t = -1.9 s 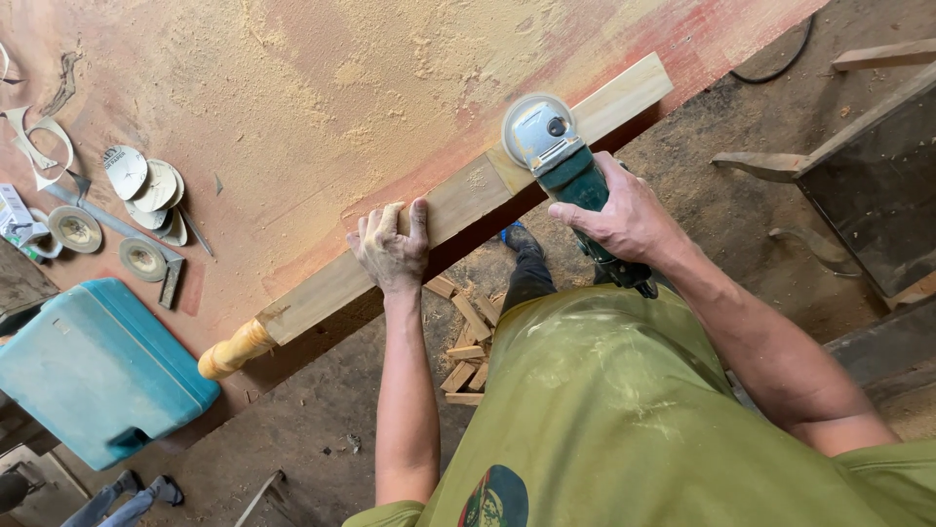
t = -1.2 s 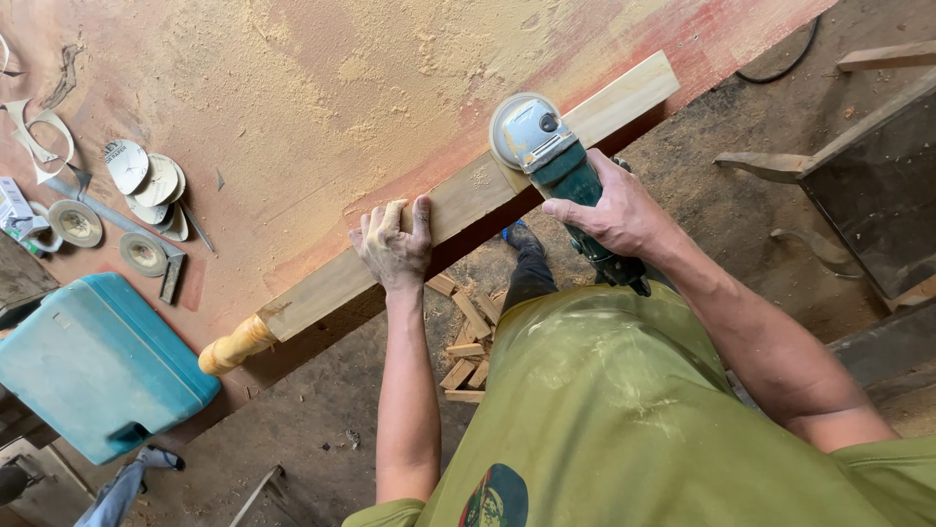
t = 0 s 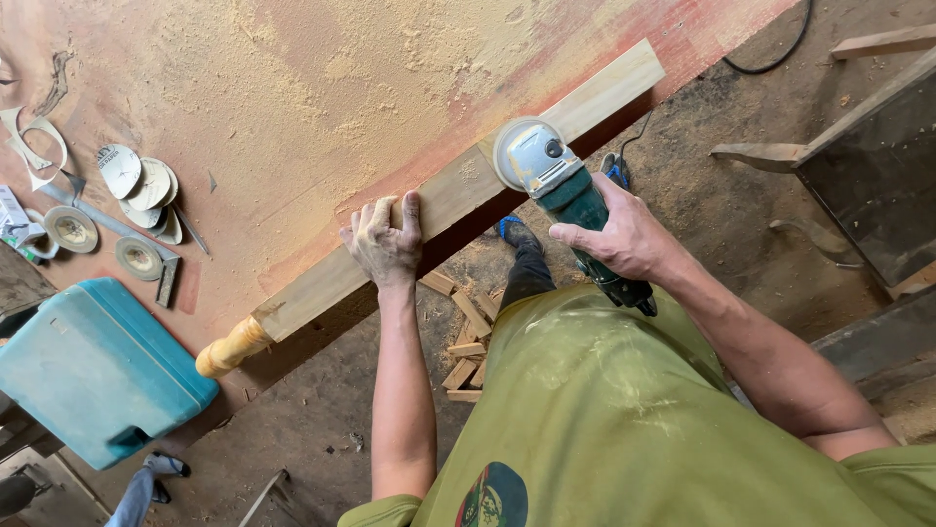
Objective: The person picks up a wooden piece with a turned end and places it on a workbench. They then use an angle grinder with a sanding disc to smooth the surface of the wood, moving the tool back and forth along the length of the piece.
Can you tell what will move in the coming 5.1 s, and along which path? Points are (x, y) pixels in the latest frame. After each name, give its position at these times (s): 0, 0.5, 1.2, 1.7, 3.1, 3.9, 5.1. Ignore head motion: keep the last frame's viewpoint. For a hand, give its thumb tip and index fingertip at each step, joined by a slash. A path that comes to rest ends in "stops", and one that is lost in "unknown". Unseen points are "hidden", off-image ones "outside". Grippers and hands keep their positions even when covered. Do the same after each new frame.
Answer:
teal angle grinder with sanding disc: (570, 205) (572, 204) (571, 208) (578, 207) (574, 209) (618, 193) (699, 142)
right hand: (550, 229)/(568, 198) (547, 225)/(567, 192) (548, 232)/(566, 196) (556, 231)/(576, 198) (553, 234)/(572, 202) (593, 216)/(618, 184) (665, 156)/(697, 134)

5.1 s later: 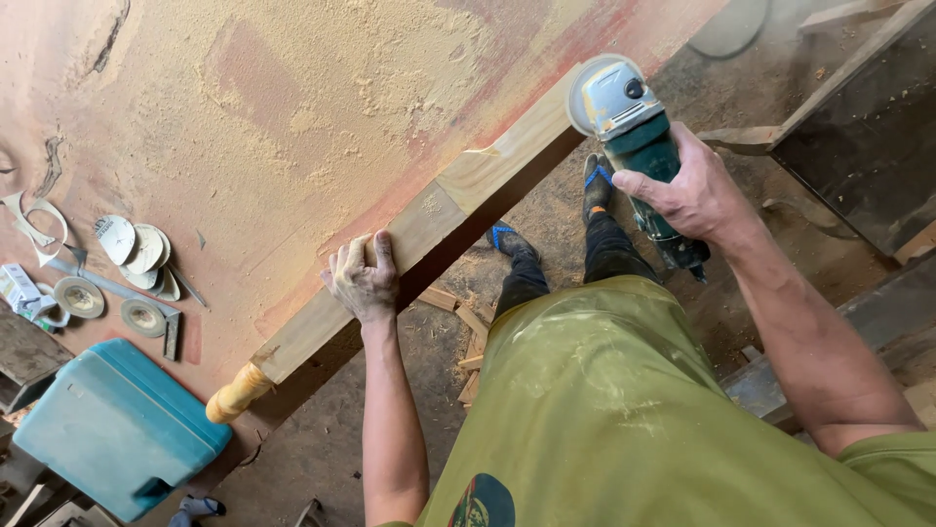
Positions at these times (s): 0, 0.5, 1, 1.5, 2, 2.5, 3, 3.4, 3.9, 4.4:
teal angle grinder with sanding disc: (641, 154) (578, 192) (623, 154) (655, 134) (601, 170) (545, 208) (518, 207) (525, 201) (546, 191) (528, 201)
right hand: (609, 172)/(639, 145) (555, 214)/(580, 182) (596, 177)/(622, 149) (622, 148)/(652, 128) (578, 195)/(606, 166) (520, 229)/(543, 194) (499, 236)/(516, 198) (506, 226)/(526, 192) (521, 215)/(543, 182) (508, 227)/(528, 191)

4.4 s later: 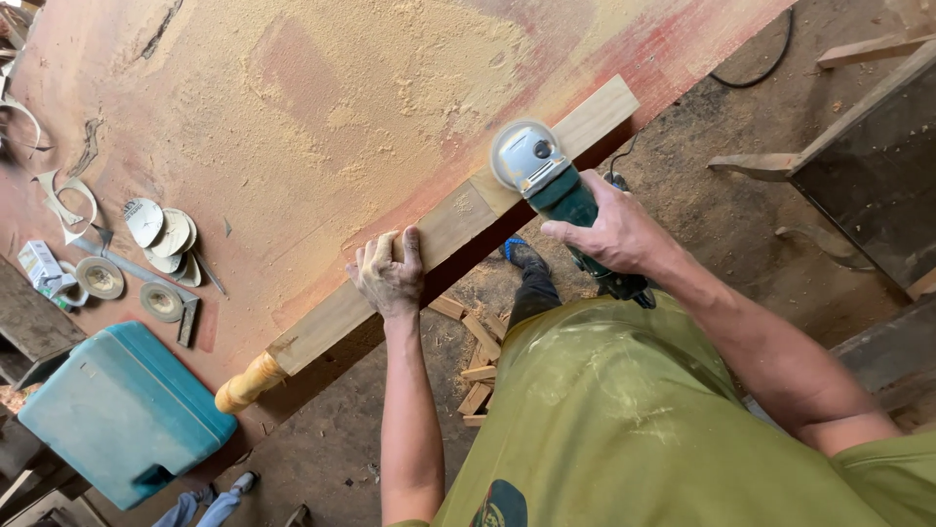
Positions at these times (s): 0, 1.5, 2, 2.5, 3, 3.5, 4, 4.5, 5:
teal angle grinder with sanding disc: (563, 202) (579, 189) (624, 166) (658, 157) (657, 174) (597, 221) (660, 182) (693, 159) (619, 205)
right hand: (543, 226)/(562, 193) (559, 213)/(577, 179) (598, 187)/(623, 161) (626, 170)/(655, 148) (614, 196)/(645, 174) (578, 243)/(596, 211) (632, 200)/(658, 173) (660, 171)/(690, 151) (597, 223)/(622, 196)

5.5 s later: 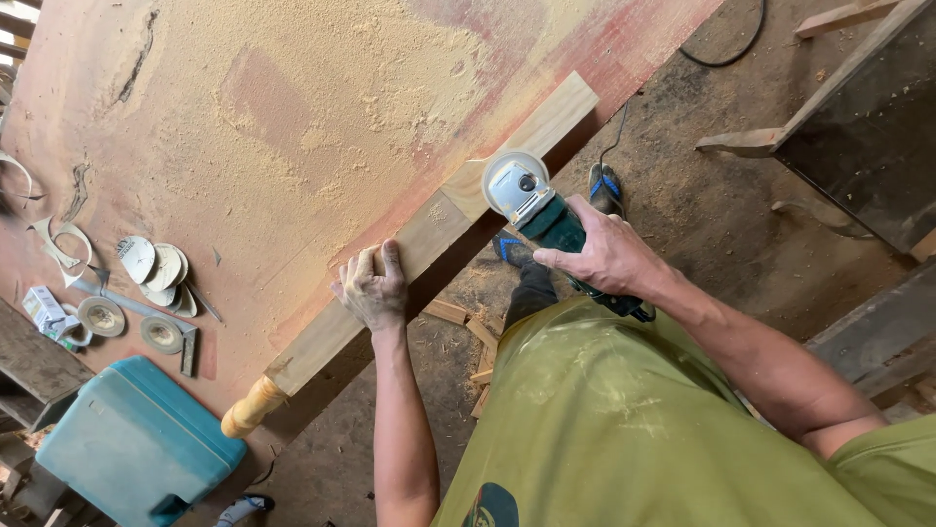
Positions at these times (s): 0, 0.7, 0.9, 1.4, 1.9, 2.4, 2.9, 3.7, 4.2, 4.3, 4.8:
teal angle grinder with sanding disc: (553, 227) (543, 218) (548, 208) (531, 206) (553, 187) (516, 204) (539, 190) (546, 201) (609, 155) (619, 150) (616, 158)
right hand: (539, 255)/(558, 221) (524, 241)/(547, 205) (526, 224)/(550, 195) (511, 228)/(531, 190) (532, 210)/(553, 179) (498, 227)/(517, 195) (520, 216)/(538, 182) (524, 223)/(547, 192) (583, 174)/(610, 148) (589, 167)/(616, 142) (584, 176)/(612, 154)

